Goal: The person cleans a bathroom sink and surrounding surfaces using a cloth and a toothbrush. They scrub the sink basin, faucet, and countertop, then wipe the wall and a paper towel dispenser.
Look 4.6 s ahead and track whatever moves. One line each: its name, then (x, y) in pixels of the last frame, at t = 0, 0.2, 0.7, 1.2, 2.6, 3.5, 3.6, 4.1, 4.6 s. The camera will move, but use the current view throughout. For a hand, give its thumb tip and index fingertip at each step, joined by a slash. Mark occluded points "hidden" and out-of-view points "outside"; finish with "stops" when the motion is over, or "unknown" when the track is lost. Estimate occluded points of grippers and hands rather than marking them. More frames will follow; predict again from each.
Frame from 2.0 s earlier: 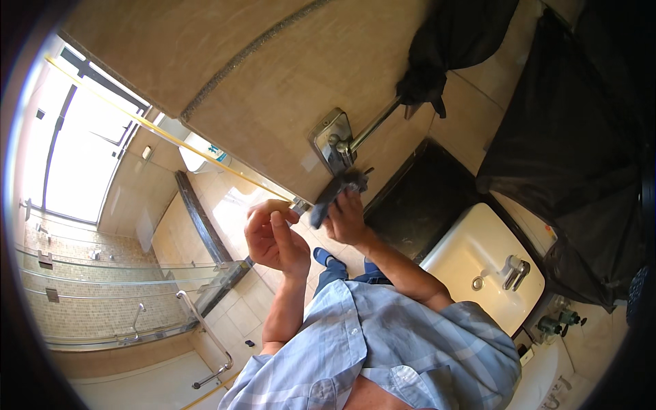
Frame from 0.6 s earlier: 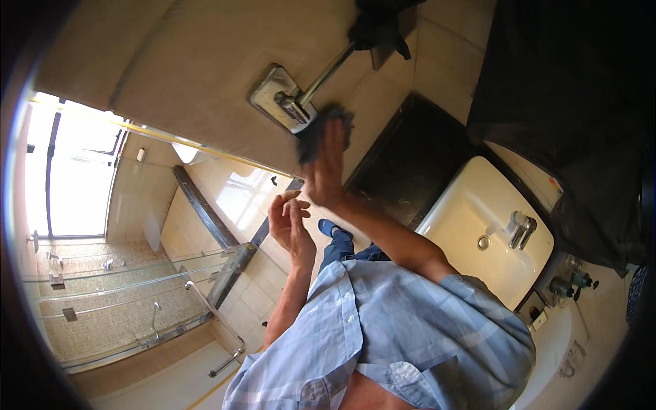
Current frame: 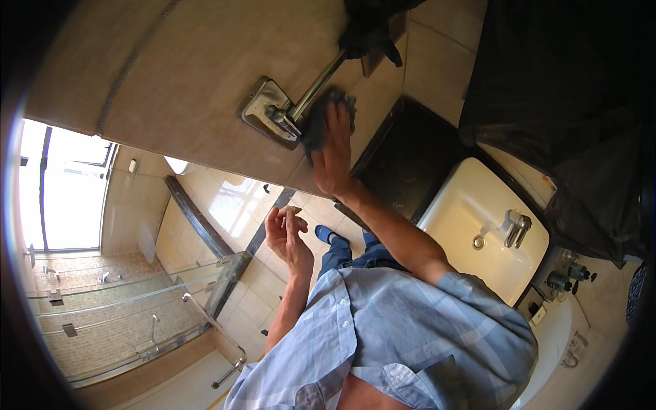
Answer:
dark grey cloth: (328, 120) (332, 88) (344, 106) (327, 70) (259, 107) (287, 145) (275, 127) (321, 158) (287, 128)
left hand: (288, 214)/(280, 205) (300, 212)/(289, 199) (338, 189)/(328, 178) (321, 196)/(314, 190) (299, 197)/(280, 179) (279, 207)/(260, 195) (277, 207)/(259, 194) (276, 215)/(258, 197) (262, 217)/(245, 201)
right hand: (315, 146)/(317, 118) (319, 124)/(310, 95) (343, 125)/(341, 107) (333, 94)/(330, 66) (267, 137)/(252, 112) (297, 160)/(280, 152) (285, 143)/(263, 129) (321, 165)/(319, 151) (276, 157)/(277, 130)

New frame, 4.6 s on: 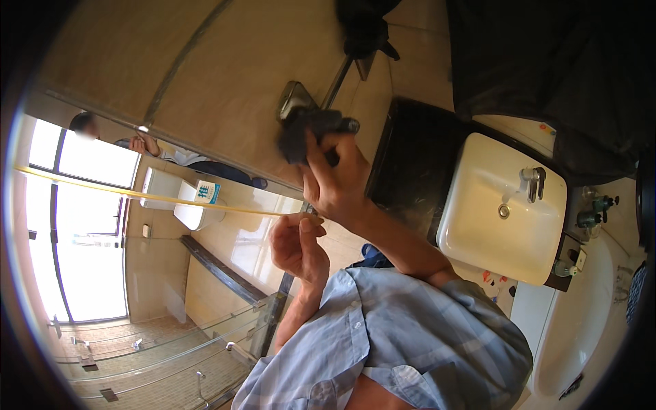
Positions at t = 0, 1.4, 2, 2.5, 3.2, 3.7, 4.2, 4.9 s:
dark grey cloth: (313, 133) (302, 175) (275, 167) (200, 105) (348, 183) (356, 208) (422, 255) (424, 244)
left hand: (306, 224)/(287, 211) (337, 222)/(311, 217) (307, 257)/(284, 259) (285, 244)/(267, 235) (306, 254)/(304, 242) (329, 240)/(328, 232) (365, 238)/(365, 232) (361, 232)/(363, 228)
right hand: (306, 165)/(306, 135) (307, 200)/(302, 176) (283, 202)/(267, 186) (206, 146)/(174, 117) (345, 199)/(333, 187) (360, 226)/(350, 212) (422, 254)/(425, 249) (427, 238)/(428, 237)

